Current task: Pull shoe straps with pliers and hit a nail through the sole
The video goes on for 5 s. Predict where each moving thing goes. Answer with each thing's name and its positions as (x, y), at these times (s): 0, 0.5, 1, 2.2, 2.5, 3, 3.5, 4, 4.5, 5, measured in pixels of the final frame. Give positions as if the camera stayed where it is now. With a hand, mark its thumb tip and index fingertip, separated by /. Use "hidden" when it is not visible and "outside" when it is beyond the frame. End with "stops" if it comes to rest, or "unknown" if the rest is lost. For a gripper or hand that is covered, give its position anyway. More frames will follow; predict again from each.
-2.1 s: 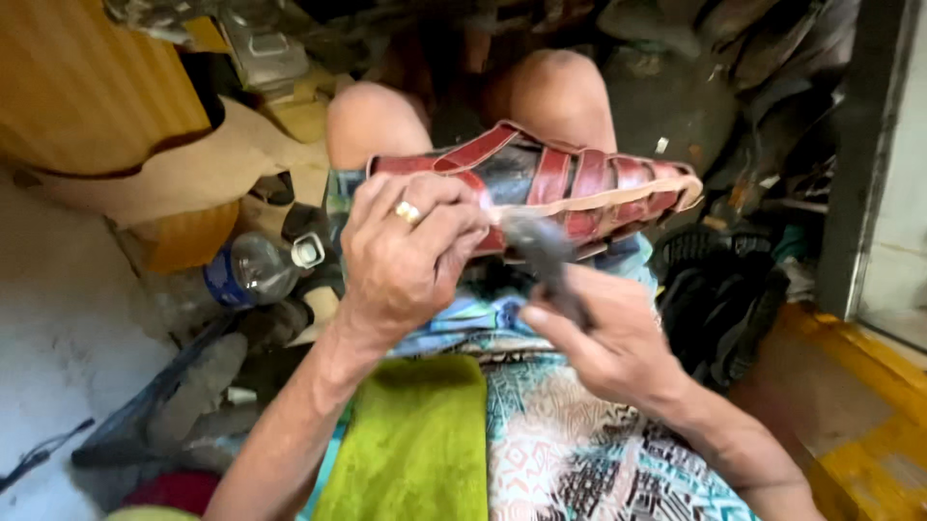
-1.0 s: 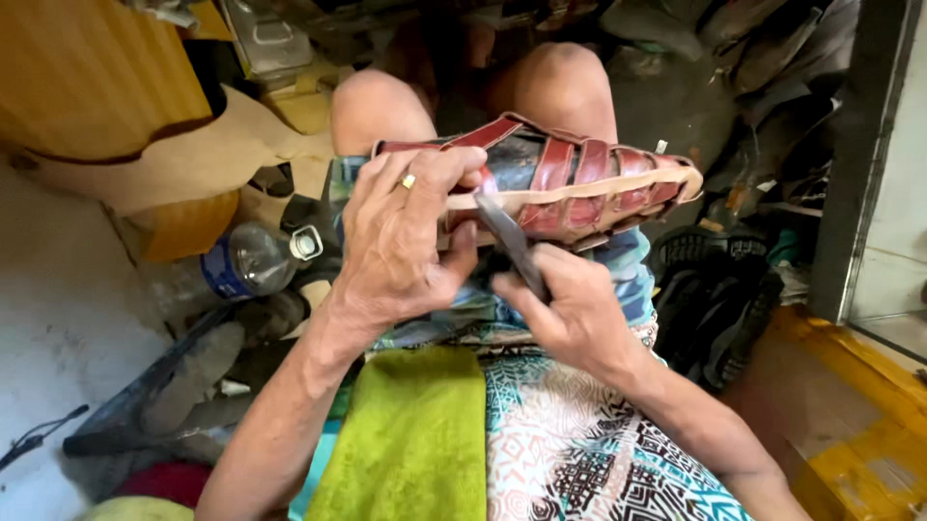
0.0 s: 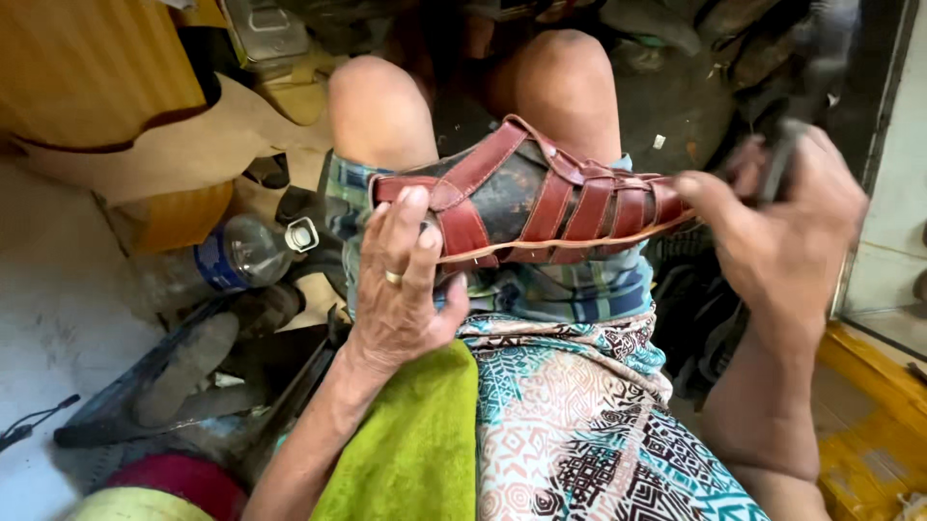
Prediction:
red leather sandal on a shoe last: (524, 200) (516, 249) (519, 270) (542, 281) (535, 283) (577, 248) (571, 175) (529, 153) (526, 192) (554, 207)
metal lasting pliers: (797, 109) (713, 192) (702, 212) (701, 213) (717, 209) (782, 138) (693, 194) (678, 165) (646, 89) (632, 92)
left hand: (457, 271)/(433, 233) (433, 260)/(386, 176) (455, 313)/(425, 243) (460, 266)/(464, 213) (526, 231)/(525, 213) (529, 229)/(532, 221) (521, 209)/(515, 189) (503, 231)/(478, 187) (516, 283)/(519, 254) (566, 260)/(562, 206)
right hand: (681, 172)/(736, 187) (644, 277)/(707, 266) (631, 301)/(661, 242) (662, 291)/(694, 271) (686, 272)/(718, 268) (736, 195)/(764, 194) (647, 261)/(681, 256) (629, 292)/(674, 241) (636, 163)/(659, 149) (641, 164)/(649, 151)

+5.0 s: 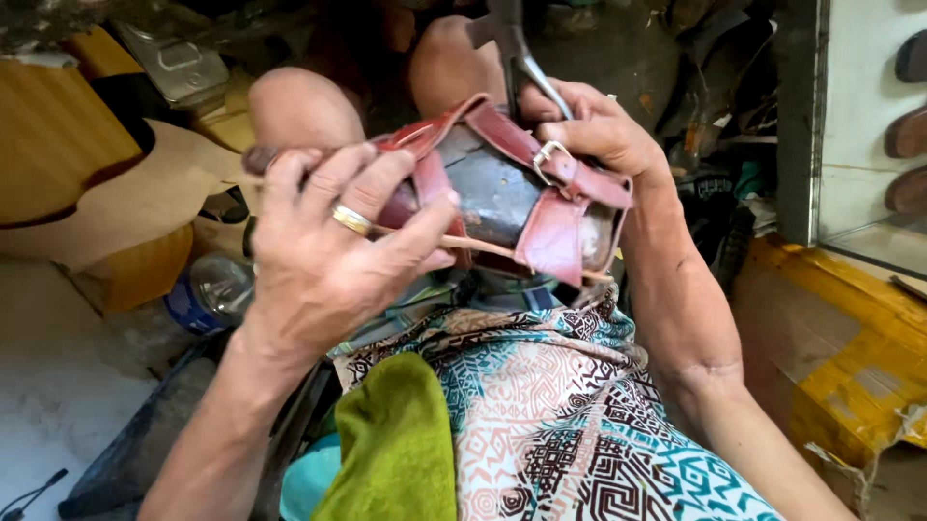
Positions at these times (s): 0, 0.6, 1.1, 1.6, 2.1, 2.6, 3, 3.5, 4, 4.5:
red leather sandal on a shoe last: (456, 195) (425, 184) (405, 199) (401, 189) (398, 202) (397, 195) stops
metal lasting pliers: (519, 61) (692, 23) (493, 160) (479, 135) (476, 166) (479, 103) (473, 91) (475, 82) (468, 95) (464, 94)
left hand: (463, 251)/(451, 196) (432, 195)/(431, 166) (498, 219)/(499, 211) (495, 212)/(501, 219) (508, 226)/(509, 223) (493, 223)/(497, 227) (487, 212)/(486, 220) (486, 224)/(483, 192) (490, 219)/(488, 225) (483, 226)/(483, 218)
right hand: (542, 134)/(555, 117) (596, 77)/(625, 60) (541, 233)/(507, 201) (546, 242)/(502, 201) (541, 253)/(506, 214) (508, 210)/(521, 182) (489, 198)/(514, 181) (510, 191)/(508, 171) (500, 199)/(515, 181) (503, 199)/(522, 189)

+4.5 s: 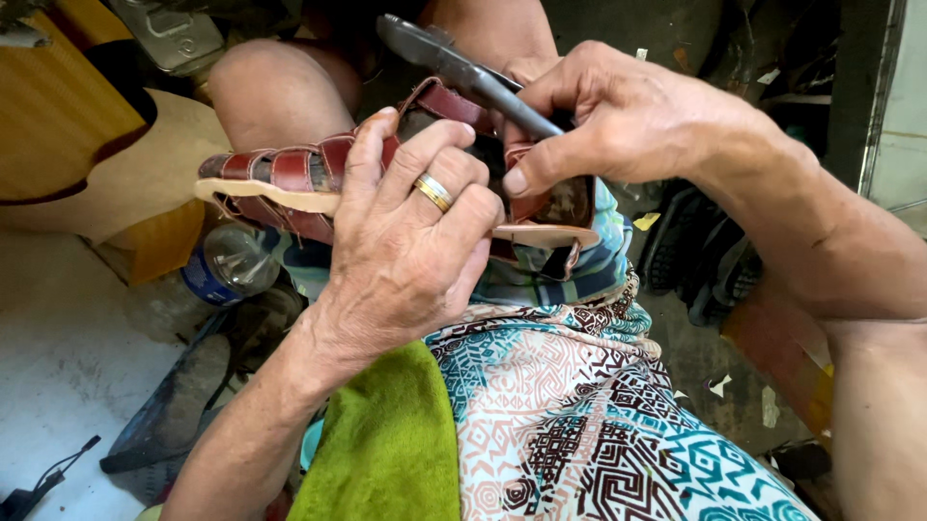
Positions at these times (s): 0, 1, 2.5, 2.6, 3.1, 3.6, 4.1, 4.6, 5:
red leather sandal on a shoe last: (394, 179) (406, 198) (402, 204) (399, 202) (400, 201) (401, 201) (410, 202) stops
metal lasting pliers: (466, 72) (458, 107) (463, 117) (458, 115) (453, 108) (479, 92) (482, 93) (486, 79) (484, 87)
left hand: (488, 218)/(487, 209) (503, 221)/(506, 173) (519, 231)/(515, 231) (517, 225)/(516, 221) (497, 217)/(517, 202) (496, 219)/(522, 184) (503, 195)/(516, 195) (496, 180)/(514, 163) (502, 186)/(509, 171)
right hand: (509, 187)/(530, 175) (518, 208)/(546, 191) (537, 235)/(528, 209) (532, 236)/(521, 207) (508, 221)/(524, 197) (517, 199)/(518, 185) (525, 187)/(518, 182) (544, 160)/(510, 160) (527, 174)/(524, 173)

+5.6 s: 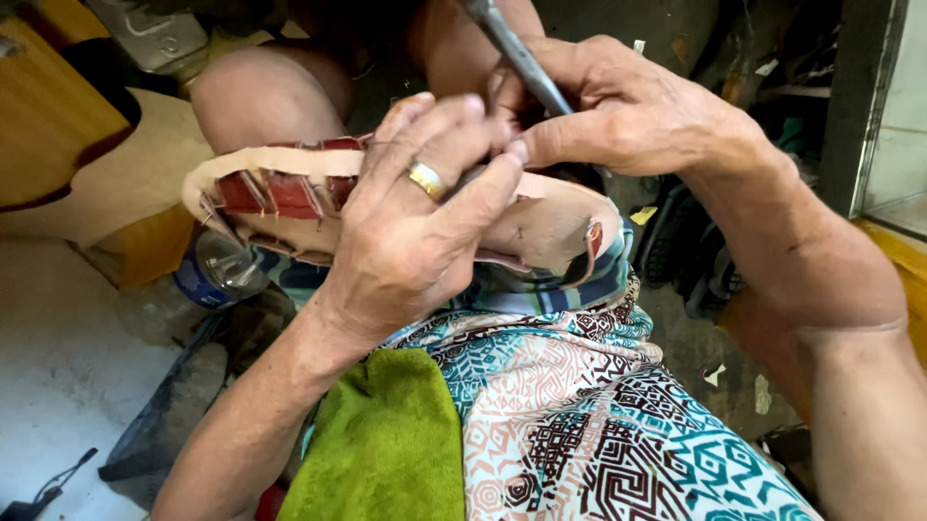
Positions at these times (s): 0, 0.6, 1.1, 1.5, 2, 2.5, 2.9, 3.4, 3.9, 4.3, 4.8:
red leather sandal on a shoe last: (403, 205) (396, 186) (395, 185) (388, 183) (386, 182) (383, 178) (385, 171) (378, 160) (393, 157) (389, 147) (390, 170)
metal lasting pliers: (519, 55) (821, 128) (560, 258) (566, 230) (569, 233) (572, 226) (569, 206) (560, 192) (541, 207) (557, 186) (563, 226)
left hand: (483, 182)/(524, 149) (480, 157)/(512, 137) (480, 153)/(506, 126) (477, 148)/(501, 119) (477, 148)/(502, 118) (479, 146)/(502, 113) (475, 130)/(495, 100) (478, 136)/(494, 74) (462, 139)/(483, 70) (462, 139)/(474, 77) (480, 155)/(471, 135)
right hand: (511, 156)/(502, 133) (626, 209)/(650, 169) (559, 330)/(531, 324) (561, 310)/(530, 303) (568, 314)/(541, 302) (573, 300)/(555, 305) (557, 271)/(567, 288) (549, 255)/(553, 276) (538, 251)/(560, 255) (546, 246)/(547, 255) (565, 282)/(561, 312)

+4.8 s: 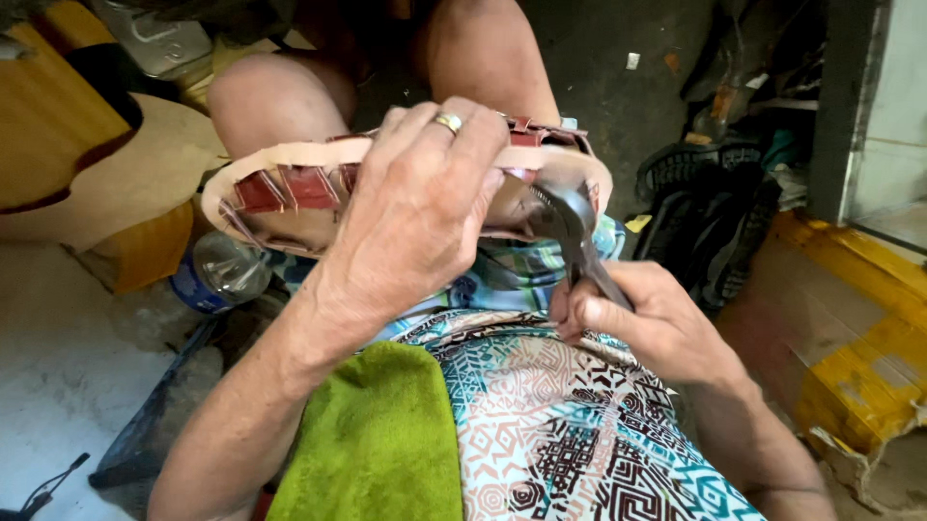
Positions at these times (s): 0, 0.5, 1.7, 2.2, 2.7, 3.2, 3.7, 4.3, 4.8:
red leather sandal on a shoe last: (406, 188) (396, 196) (404, 163) (395, 153) (398, 152) (410, 166) (405, 192) stops
metal lasting pliers: (577, 246) (562, 248) (573, 198) (557, 183) (558, 181) (569, 197) (591, 259) (572, 248) (577, 237)
left hand: (496, 175)/(489, 156) (492, 178)/(487, 158) (489, 144)/(474, 98) (463, 123)/(435, 88) (455, 134)/(445, 89) (468, 148)/(463, 118) (484, 177)/(470, 153) (482, 180)/(469, 160) (486, 177)/(473, 150)
right hand: (578, 304)/(572, 332) (557, 308)/(551, 319) (560, 260)/(580, 280) (543, 241)/(560, 245) (558, 247)/(561, 257) (575, 265)/(576, 278) (587, 322)/(557, 310) (571, 318)/(553, 315) (574, 302)/(570, 318)

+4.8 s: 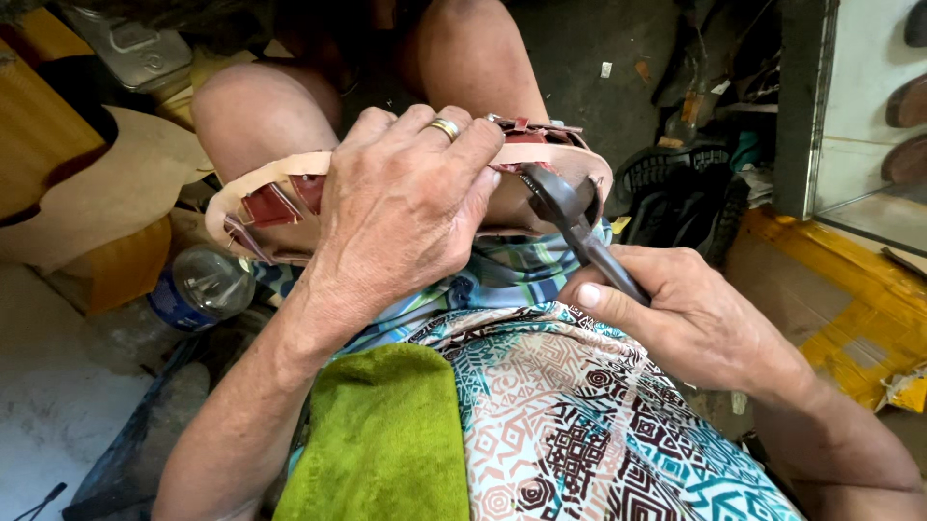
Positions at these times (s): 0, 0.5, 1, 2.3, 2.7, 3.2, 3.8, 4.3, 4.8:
red leather sandal on a shoe last: (410, 192) (404, 177) (407, 172) (425, 175) (508, 176) (473, 196) (449, 187) (449, 182) (437, 190)
metal lasting pliers: (579, 232) (570, 204) (576, 198) (544, 234) (578, 213) (561, 168) (519, 211) (513, 211) (489, 218)
left hand: (494, 174)/(482, 147) (468, 151)/(464, 131) (460, 140)/(463, 122) (479, 177)/(469, 136) (484, 199)/(478, 150) (447, 175)/(427, 187) (422, 199)/(401, 202) (429, 202)/(405, 196) (408, 118)/(392, 92)
right hand: (581, 294)/(575, 311) (567, 262)/(597, 277) (575, 257)/(580, 272) (546, 265)/(550, 250) (591, 244)/(612, 223) (599, 223)/(646, 192) (532, 260)/(542, 254) (524, 256)/(533, 226) (496, 267)/(513, 267)

